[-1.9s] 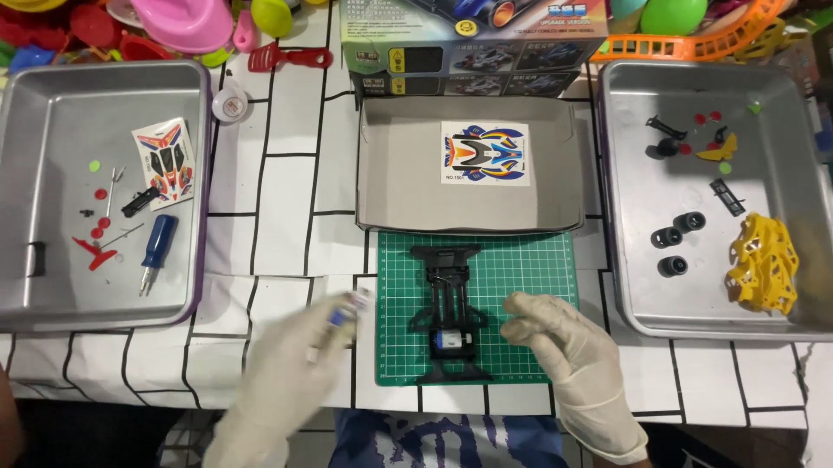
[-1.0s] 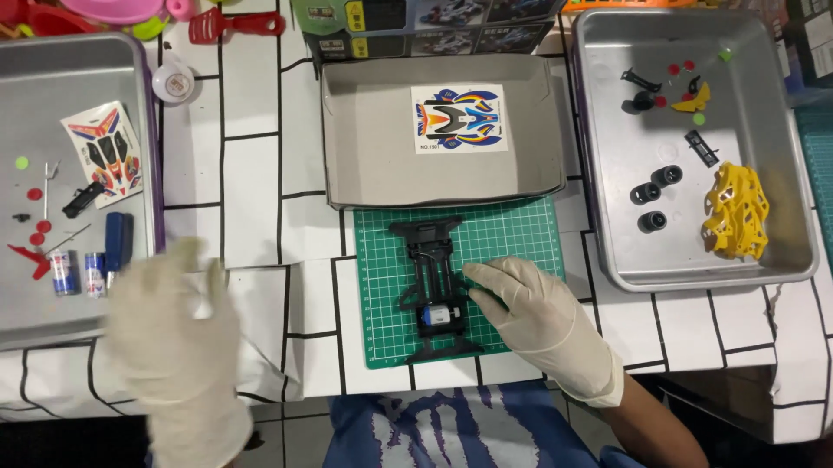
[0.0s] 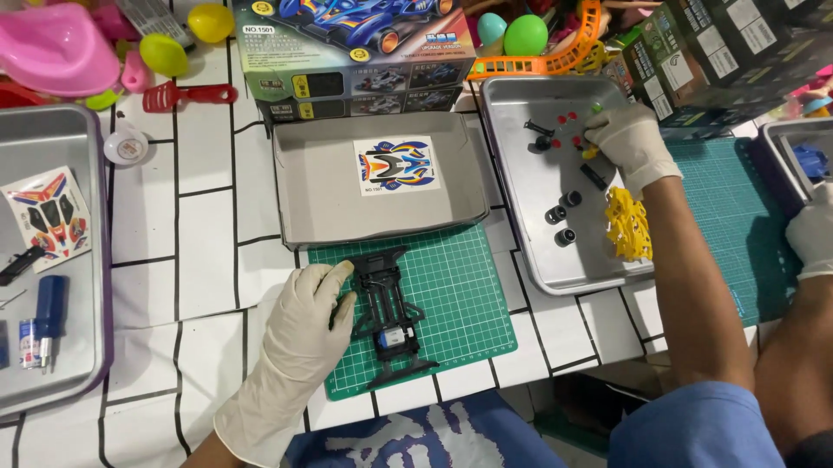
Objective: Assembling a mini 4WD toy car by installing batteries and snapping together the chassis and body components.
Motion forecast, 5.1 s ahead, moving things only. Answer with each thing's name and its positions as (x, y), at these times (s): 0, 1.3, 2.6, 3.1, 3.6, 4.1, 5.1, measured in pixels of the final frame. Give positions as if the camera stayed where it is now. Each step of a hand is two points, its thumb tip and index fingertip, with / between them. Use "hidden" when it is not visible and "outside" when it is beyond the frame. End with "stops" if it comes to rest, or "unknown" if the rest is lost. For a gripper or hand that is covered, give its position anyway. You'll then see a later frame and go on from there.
black toy car chassis: (387, 316) (387, 316) (389, 309) (405, 308) (399, 306) (401, 303) (408, 313)
yellow car body shell: (627, 225) (633, 224) (605, 223) stops
small black gear cover: (540, 144) hidden hidden (456, 264) (417, 263) (405, 266) hidden
left hand: (347, 291)/(348, 266) (357, 296)/(352, 263) (371, 294)/(355, 270) (393, 284)/(379, 267) (391, 276)/(383, 265) (387, 270)/(391, 270) (394, 279)/(396, 275)
right hand: (587, 130)/(585, 128) (615, 231)/(625, 194) (594, 131)/(591, 135) (426, 267)/(417, 266) (421, 269)/(421, 260) (422, 272)/(417, 266) (420, 278)/(422, 265)

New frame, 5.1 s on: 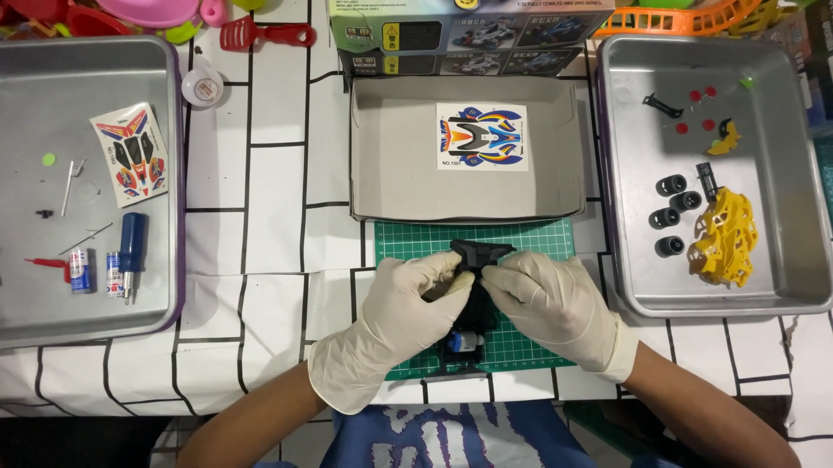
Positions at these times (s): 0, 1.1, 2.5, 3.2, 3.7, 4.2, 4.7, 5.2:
small yellow spoiler: (724, 140) (724, 140) (742, 136) (748, 157) (742, 168) (741, 171) (740, 174) (739, 178)
flat black rectangular clip: (708, 181) (708, 181) (708, 181) (708, 181) (708, 181) (723, 156) (638, 195) (476, 267)
left hand: (466, 273)/(469, 269) (471, 279)/(474, 269) (454, 268)/(455, 260) (453, 266)/(455, 254) (454, 266)/(456, 254) (451, 266)/(453, 253) (451, 268)/(454, 255) (450, 276)/(455, 258)
right hand: (492, 273)/(497, 260) (484, 272)/(489, 286) (734, 155)/(741, 142) (746, 176)/(759, 138) (733, 168)/(726, 157) (736, 158)/(712, 138) (646, 208)/(661, 178) (490, 280)/(494, 257)

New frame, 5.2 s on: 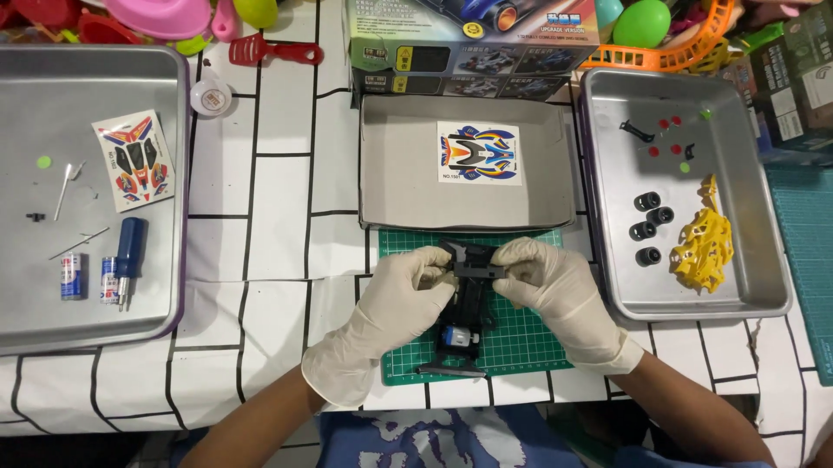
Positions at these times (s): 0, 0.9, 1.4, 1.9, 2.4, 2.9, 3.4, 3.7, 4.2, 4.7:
black toy car chassis: (465, 309) (464, 303) (466, 302) (470, 307) (466, 309) (466, 316) (461, 311) (467, 309) (472, 317) (480, 323)
flat black rectangular clip: (479, 272) (508, 277) (521, 280) (486, 270) (474, 271) hidden hidden hidden hidden hidden
left hand: (457, 280)/(460, 263) (450, 272)/(455, 260) (450, 273)/(457, 262) (453, 277)/(462, 264) (455, 278)/(467, 264) (464, 284)/(465, 269) (453, 271)/(458, 271) (465, 273)/(472, 270) (464, 283)/(473, 279) (479, 302)/(480, 291)
right hand: (493, 284)/(496, 262) (545, 267)/(541, 267) (522, 292)/(521, 279) (496, 278)/(502, 270) (491, 274)/(491, 262) (483, 265)/(483, 258) (492, 284)/(494, 281) (483, 278)/(486, 288) (477, 281)/(480, 293) (493, 301)/(495, 296)

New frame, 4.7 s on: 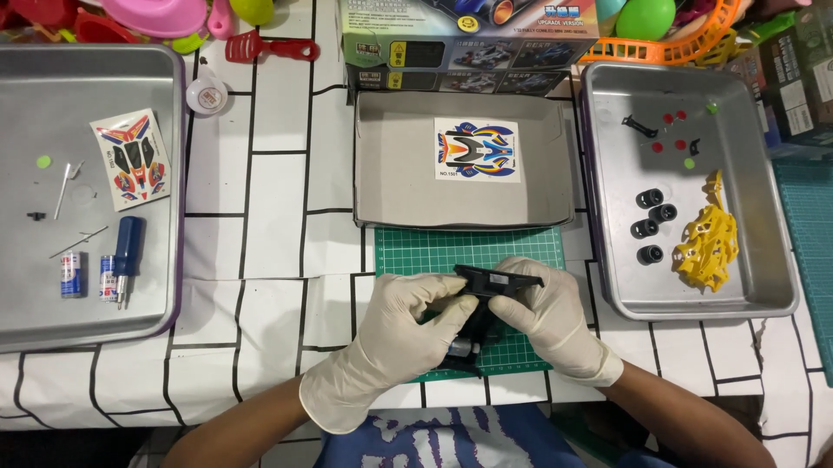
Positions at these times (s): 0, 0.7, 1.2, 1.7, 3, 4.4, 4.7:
black toy car chassis: (475, 321) (464, 310) (462, 312) (462, 309) (465, 305) (465, 299) (464, 297)
curved black plastic brace: (639, 126) (639, 126) (639, 126) (639, 126) (490, 293) (464, 286) hidden
left hand: (473, 300)/(474, 289) (461, 282)/(465, 270) (454, 278)/(453, 267) (452, 275)/(456, 269) (446, 280)/(451, 258) (456, 288)/(459, 253) (458, 286)/(454, 251)
right hand: (488, 299)/(491, 294) (708, 207)/(704, 213) (715, 191)/(713, 176) (697, 141)/(689, 138) (535, 304)/(513, 294) (477, 283)/(474, 279) (490, 285)/(491, 274)

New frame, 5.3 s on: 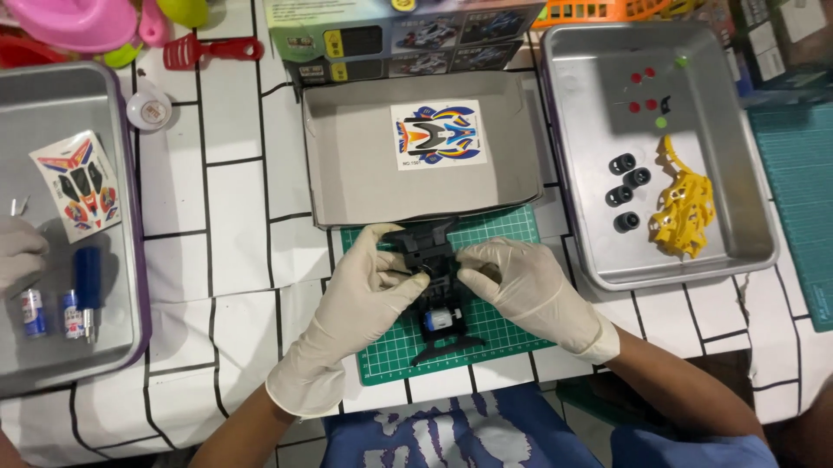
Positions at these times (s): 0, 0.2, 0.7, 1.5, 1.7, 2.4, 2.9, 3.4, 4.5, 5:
black toy car chassis: (433, 291) (431, 301) (426, 312) (443, 304) (446, 313) (445, 325) (438, 311) (436, 307) (427, 320) (427, 320)
thin metal axle: hidden hidden hidden hidden hidden (611, 182) (498, 313) (489, 302) hidden hidden
black toy wheel: (626, 222) (626, 222) (626, 222) (626, 222) (626, 222) (626, 222) (626, 222) (626, 222) hidden (645, 239)
left hand: (423, 279)/(412, 238) (406, 263)/(406, 252) (391, 301)/(365, 273) (475, 361)/(426, 260) (476, 377)/(421, 276) (478, 380)/(437, 281) (479, 339)/(420, 276) (479, 335)/(421, 269) (625, 218)/(625, 222) (634, 251)/(634, 239)
right hand: (459, 270)/(463, 263) (574, 254)/(565, 241) (699, 180)/(710, 194) (630, 211)/(640, 196) (619, 207)/(631, 197) (628, 207)/(621, 196) (516, 323)/(514, 308) (505, 316)/(502, 300) (683, 223)/(689, 215) (682, 248)/(691, 211)

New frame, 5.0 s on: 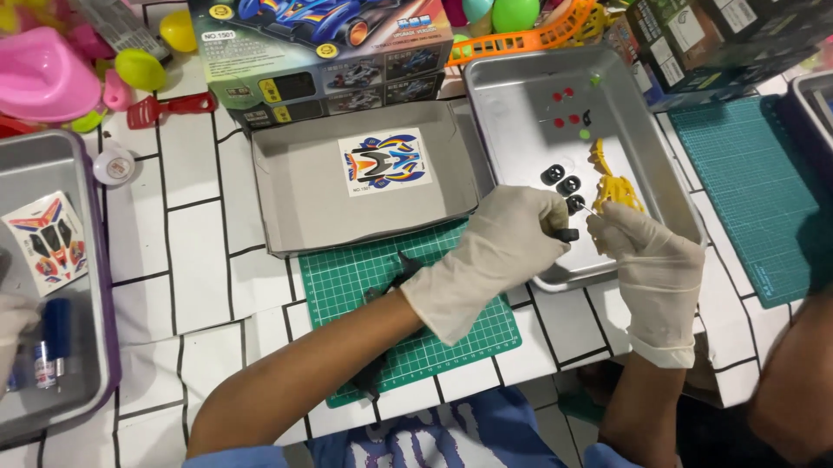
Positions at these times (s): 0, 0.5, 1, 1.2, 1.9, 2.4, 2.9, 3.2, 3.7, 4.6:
thin metal axle: hidden hidden (384, 306) (379, 310) (387, 314) (389, 320) (388, 316) (386, 312) (386, 308) (451, 314)
black toy wheel: (566, 235) (388, 301) (371, 301) (364, 302) (364, 307) (374, 312) (372, 312) (372, 307) (372, 304) (488, 350)
left hand: (564, 248)/(561, 237) (401, 322)/(389, 302) (388, 312)/(371, 299) (384, 311)/(368, 299) (374, 318)/(359, 311) (380, 324)/(359, 325) (384, 323)/(359, 326) (382, 323)/(360, 326) (368, 311)/(355, 317) (428, 343)/(383, 288)
right hand: (608, 241)/(608, 206) (412, 300)/(409, 291) (405, 296)/(396, 305) (404, 296)/(397, 307) (420, 317)/(397, 320) (426, 314)/(410, 320) (433, 297)/(398, 303) (434, 295)/(393, 298) (424, 325)/(404, 288) (461, 363)/(464, 340)

